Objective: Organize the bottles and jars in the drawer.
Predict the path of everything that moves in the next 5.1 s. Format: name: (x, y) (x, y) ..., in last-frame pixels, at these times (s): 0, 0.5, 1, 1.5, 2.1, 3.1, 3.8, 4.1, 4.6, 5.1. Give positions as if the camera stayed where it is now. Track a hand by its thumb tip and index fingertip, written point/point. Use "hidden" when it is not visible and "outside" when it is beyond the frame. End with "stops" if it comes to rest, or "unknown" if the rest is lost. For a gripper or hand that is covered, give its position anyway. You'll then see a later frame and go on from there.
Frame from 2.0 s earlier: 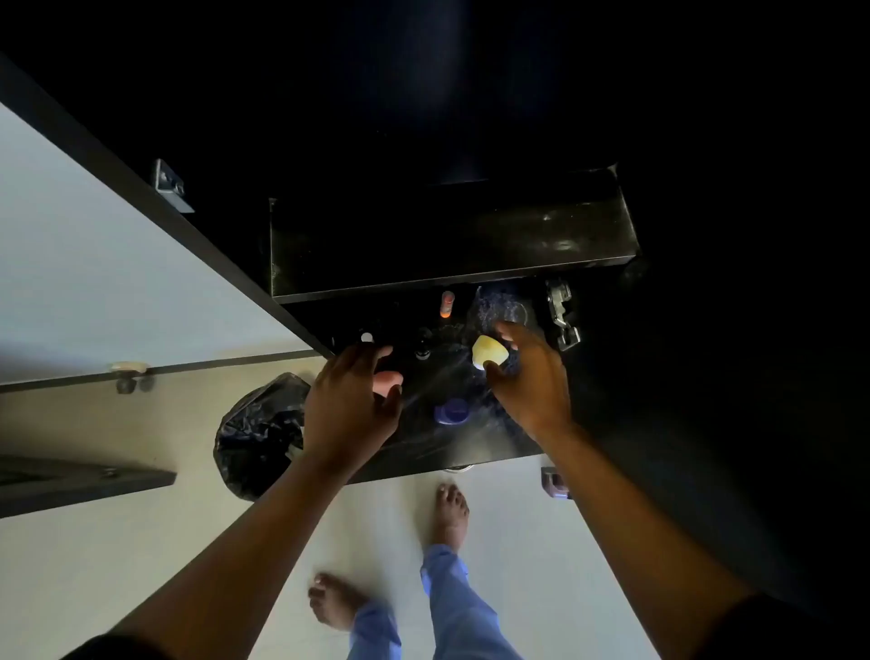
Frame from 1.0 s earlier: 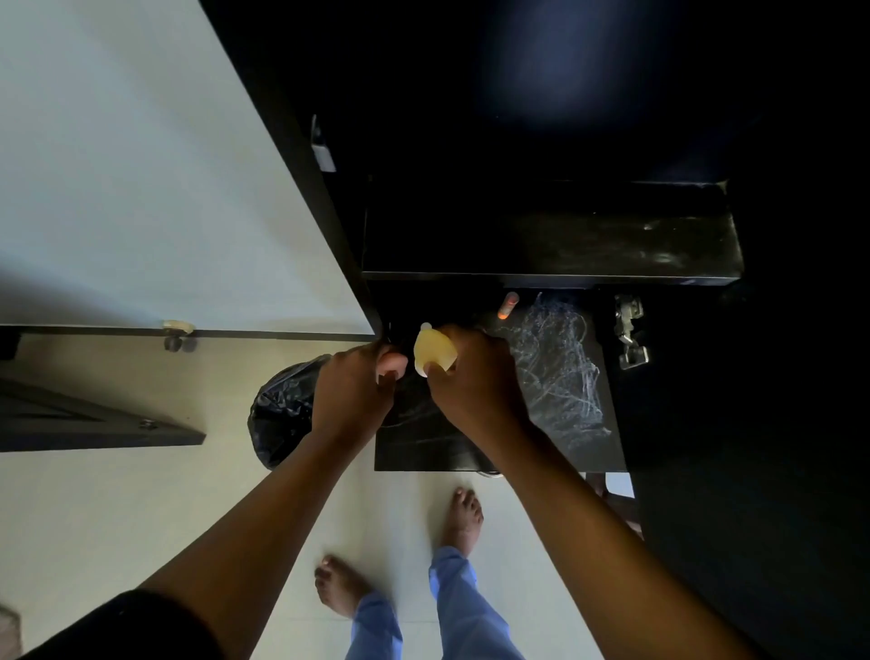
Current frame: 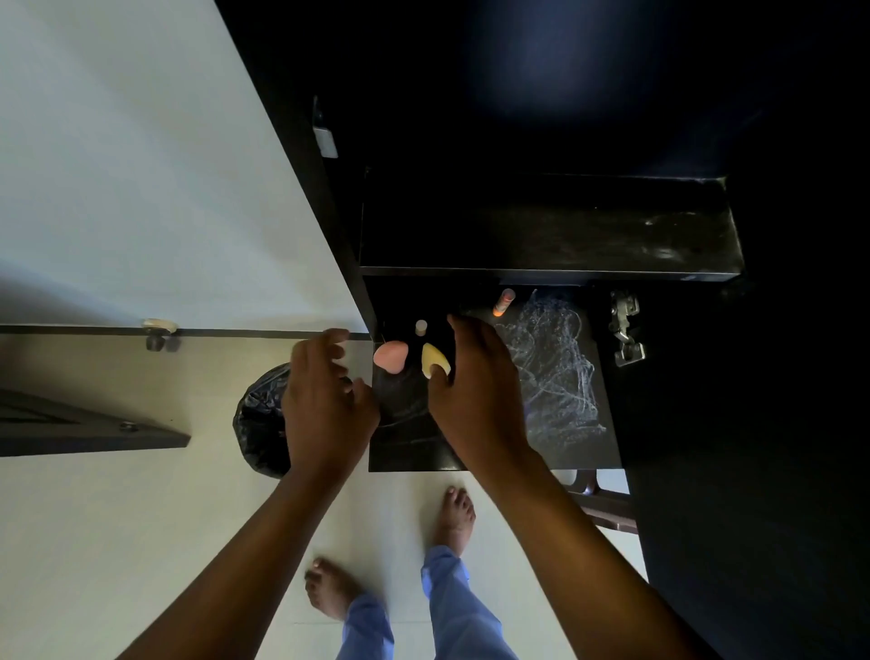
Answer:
blue Nivea lotion bottle: (507, 411) (507, 411) (483, 411) (405, 396) stops
small black dropper bottle: (472, 342) (472, 342) (472, 342) (472, 342) (476, 342) (537, 350) (553, 376) (485, 396) (446, 401) (442, 401)
left hand: (360, 379)/(346, 338) (459, 349)/(466, 322) (450, 438)/(447, 396) (399, 429)/(392, 387) (333, 391)/(338, 366) (523, 305)/(514, 275) (529, 370)/(537, 369) (456, 457)/(461, 452) (401, 447)/(409, 440) (402, 446)/(407, 429)
right hand: (432, 364)/(449, 313) (553, 430)/(528, 377) (479, 424)/(482, 400) (403, 413)/(407, 386) (473, 351)/(484, 324) (523, 355)/(532, 339) (541, 386)/(546, 368) (476, 407)/(481, 388) (440, 410)/(446, 385) (495, 409)/(478, 382)

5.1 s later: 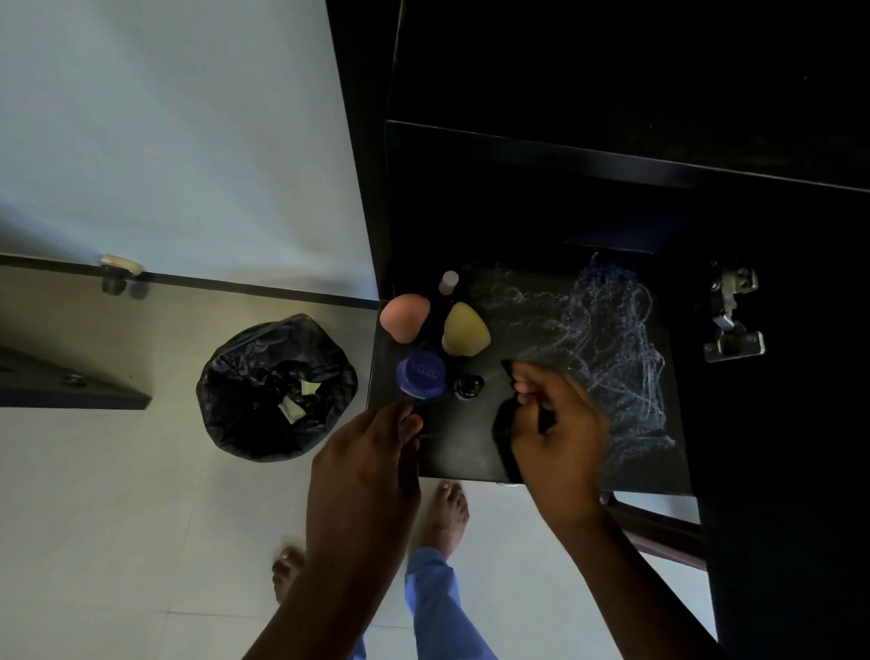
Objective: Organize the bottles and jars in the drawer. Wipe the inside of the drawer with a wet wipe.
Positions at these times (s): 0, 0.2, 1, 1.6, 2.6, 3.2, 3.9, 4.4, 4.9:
nail polish bottle with white cap: (449, 284) (449, 284) (461, 281) (491, 430) (438, 430) stops
left hand: (408, 443)/(417, 420) (402, 445)/(410, 429) (406, 426)/(410, 430) (407, 431)/(408, 418) (425, 531)/(423, 503) unknown
right hand: (536, 404)/(518, 365) (521, 326)/(520, 298) (459, 301)/(454, 274) (481, 441)/(487, 418) (503, 498)/(509, 460) unknown

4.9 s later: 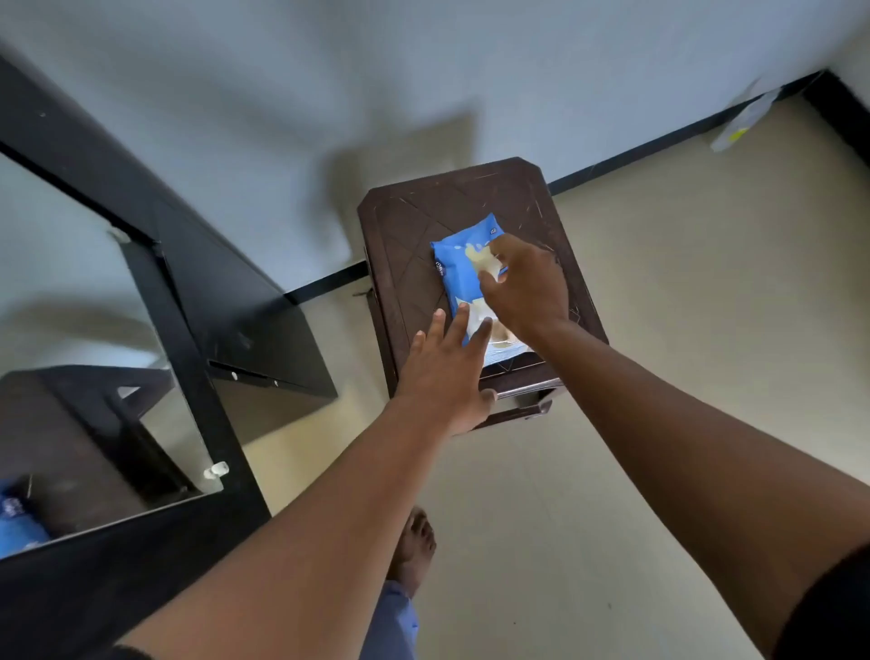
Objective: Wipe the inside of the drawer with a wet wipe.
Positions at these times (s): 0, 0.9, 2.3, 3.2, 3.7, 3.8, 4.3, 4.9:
folded yellowish-white wet wipe: (484, 261) (790, 250) hidden (31, 301) (70, 270) (52, 247) (32, 217) outside
left hand: (492, 388)/(487, 313) (676, 235)/(711, 251) unknown
right hand: (480, 270)/(485, 256) (810, 244)/(750, 210) unknown

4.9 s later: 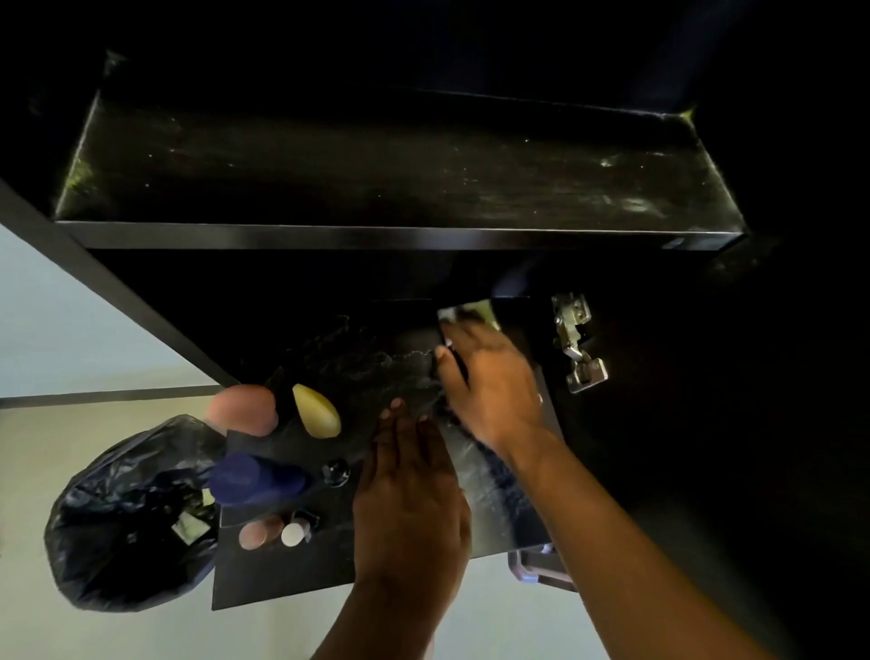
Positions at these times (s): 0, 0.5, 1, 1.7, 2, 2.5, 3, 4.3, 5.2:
folded yellowish-white wet wipe: (468, 320) (483, 318) (524, 394) (515, 396) (548, 467) (563, 511) (554, 478) (438, 426) (368, 326)
left hand: (457, 515)/(417, 433) (456, 487)/(416, 419) (496, 588)/(448, 475) (488, 585)/(450, 489) (482, 581)/(450, 491) (462, 651)/(424, 532) outside/(415, 541) (455, 617)/(420, 520) (436, 598)/(418, 535)
right hand: (444, 349)/(449, 333) (454, 342)/(464, 327) (507, 414)/(515, 398) (485, 426)/(503, 392) (537, 500)/(543, 469) (546, 547)/(557, 512) (525, 516)/(543, 479) (455, 464)/(432, 430) (386, 342)/(365, 327)

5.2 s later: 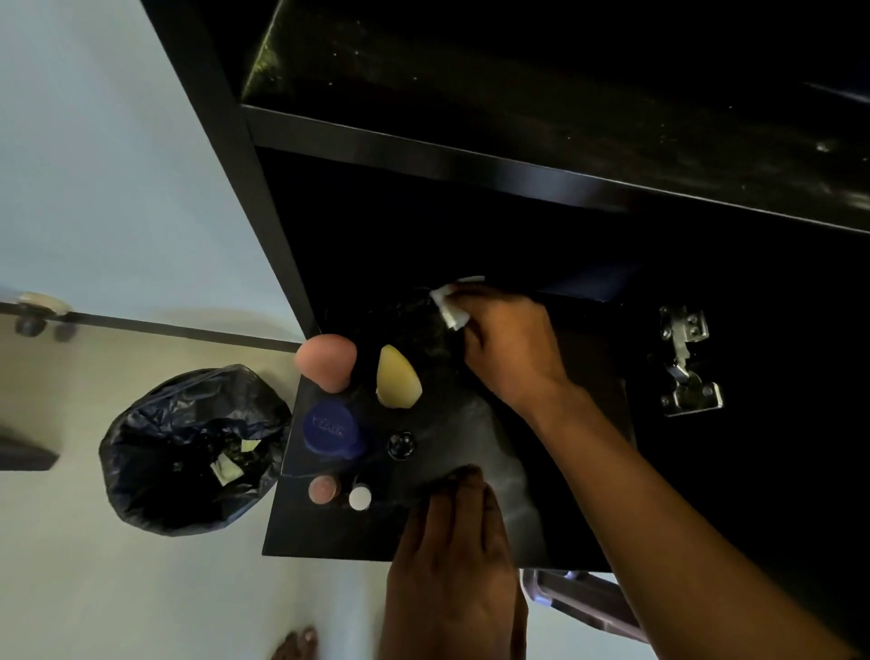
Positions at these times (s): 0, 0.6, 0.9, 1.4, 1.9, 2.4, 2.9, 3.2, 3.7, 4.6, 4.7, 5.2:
folded yellowish-white wet wipe: (455, 302) (391, 309) (498, 421) (491, 419) (481, 511) (529, 549) (595, 528) (616, 440) (604, 354) (533, 472) (473, 502) (428, 514)
left hand: (478, 600)/(468, 530) (499, 607)/(472, 520) (499, 561)/(457, 494) outside/(439, 536) outside/(437, 534) outside/(436, 540) outside/(451, 531) outside/(457, 536) (523, 628)/(484, 503) outside/(432, 550) outside/(423, 555) outside/(375, 576)
right hand: (472, 322)/(451, 303) (435, 326)/(391, 310) (517, 468)/(493, 429) (514, 463)/(484, 419) (508, 569)/(471, 515) (535, 608)/(526, 548) (568, 614)/(591, 542) (576, 495)/(612, 447) (570, 395)/(592, 372) (495, 519)/(510, 474) (483, 561)/(456, 509) (440, 566)/(416, 521)

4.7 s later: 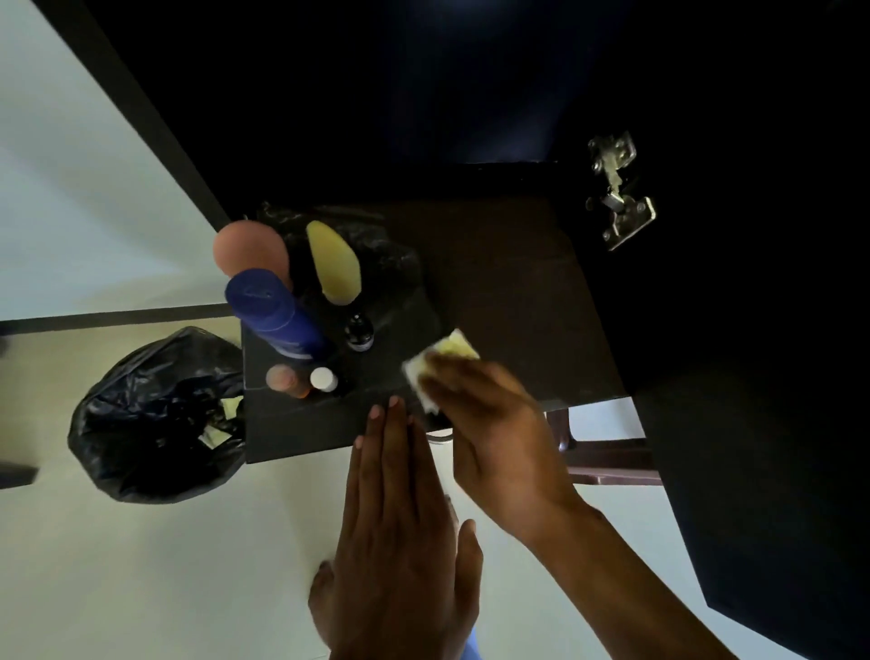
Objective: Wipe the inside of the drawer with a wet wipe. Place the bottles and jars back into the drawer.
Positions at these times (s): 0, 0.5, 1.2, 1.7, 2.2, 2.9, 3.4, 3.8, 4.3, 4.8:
blue Nivea lotion bottle: (273, 314) (273, 314) (273, 314) (273, 314) (273, 314) (273, 314) (273, 314) (273, 314) (278, 316) (417, 291)
small black dropper bottle: (357, 332) (357, 332) (357, 332) (357, 332) (357, 332) (357, 332) (357, 332) (357, 332) (363, 328) (487, 277)
orange lip balm tube: (287, 381) (287, 381) (286, 381) (289, 396) (483, 280) (496, 173) stops
nail polish bottle with white cap: (325, 380) (325, 380) (329, 381) (334, 380) (523, 233) (543, 185) stops
folded yellowish-white wet wipe: (440, 367) (403, 386) (389, 386) stops
left hand: (469, 542)/(407, 430) (419, 525)/(366, 460) (311, 407)/(292, 381) (298, 404)/(291, 397) (483, 294)/(491, 286) (494, 190)/(481, 181) (487, 281)/(497, 242) (295, 423)/(304, 395) (334, 344)/(275, 316) (451, 322)/(408, 303)
right hand: (461, 417)/(428, 382) (422, 430)/(393, 402) (323, 399)/(336, 358) (333, 392)/(333, 368) (511, 253)/(522, 229) (532, 201)/(548, 178) (519, 287)/(525, 255) (385, 348)/(386, 309) (351, 342)/(362, 306) (477, 297)/(492, 261)

